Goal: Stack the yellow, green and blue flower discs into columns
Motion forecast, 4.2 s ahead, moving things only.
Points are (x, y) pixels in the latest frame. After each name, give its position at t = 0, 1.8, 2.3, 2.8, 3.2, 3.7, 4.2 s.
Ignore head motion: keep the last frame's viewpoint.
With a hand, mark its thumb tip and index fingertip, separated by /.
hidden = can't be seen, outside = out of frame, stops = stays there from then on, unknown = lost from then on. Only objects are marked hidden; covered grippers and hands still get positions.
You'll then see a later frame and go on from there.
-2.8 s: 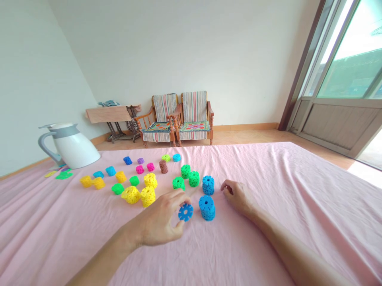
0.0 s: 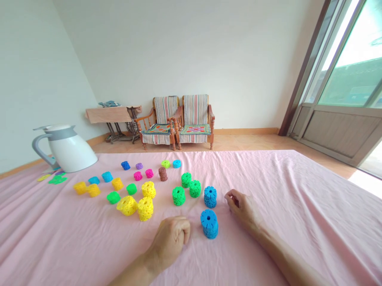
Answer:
stack of blue flower discs: (209, 225) hidden (182, 215) (180, 228) (178, 230) hidden hidden
stack of blue flower discs: (210, 197) hidden (188, 197) (181, 205) (169, 212) hidden hidden
stack of green flower discs: (179, 196) (179, 196) (179, 196) (164, 203) (160, 201) hidden hidden
stack of green flower discs: (195, 189) (195, 189) (189, 187) (175, 192) (167, 192) hidden hidden
stack of green flower discs: (186, 180) (186, 180) (186, 180) (177, 179) (174, 181) hidden hidden
stack of small yellow discs: (81, 188) (81, 188) (81, 188) (103, 192) (123, 195) hidden hidden
left hand: (179, 234)/(183, 247) (135, 207)/(139, 201) unknown

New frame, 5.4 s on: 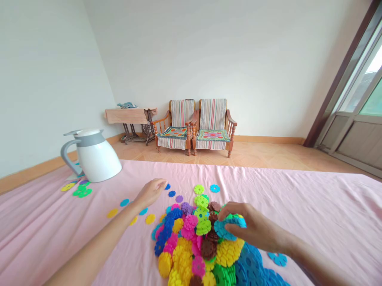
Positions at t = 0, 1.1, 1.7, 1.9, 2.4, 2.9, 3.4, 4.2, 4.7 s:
pile of mixed-colour flower discs: (203, 242) (199, 248) (214, 263) (217, 265) (209, 250) (207, 238) (200, 246) (195, 249) (205, 251)
left hand: (169, 183)/(171, 184) (153, 214)/(152, 209) outside outside/(202, 279) outside/(190, 227) (205, 256)/(201, 213) (185, 252)/(173, 209) (170, 225)/(172, 223) (174, 212)/(176, 202)
right hand: (230, 228)/(219, 226) (194, 217)/(193, 208) outside/(274, 254) outside/(270, 262) (243, 280)/(236, 220) (223, 238)/(221, 203) unknown

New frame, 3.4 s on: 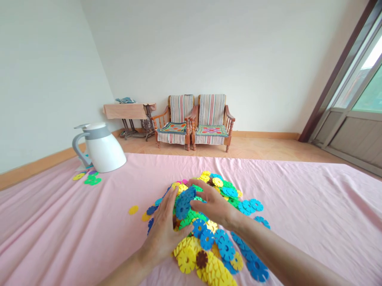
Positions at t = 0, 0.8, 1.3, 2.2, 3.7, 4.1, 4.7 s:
pile of mixed-colour flower discs: (200, 220) (195, 222) (204, 223) (216, 224) (219, 225) (218, 223) (205, 217)
left hand: (187, 223)/(177, 190) (175, 203)/(176, 203) (177, 193)/(179, 186) (194, 210)/(201, 200) (201, 209)/(207, 197) (222, 283)/(228, 255) (194, 195)/(193, 173)

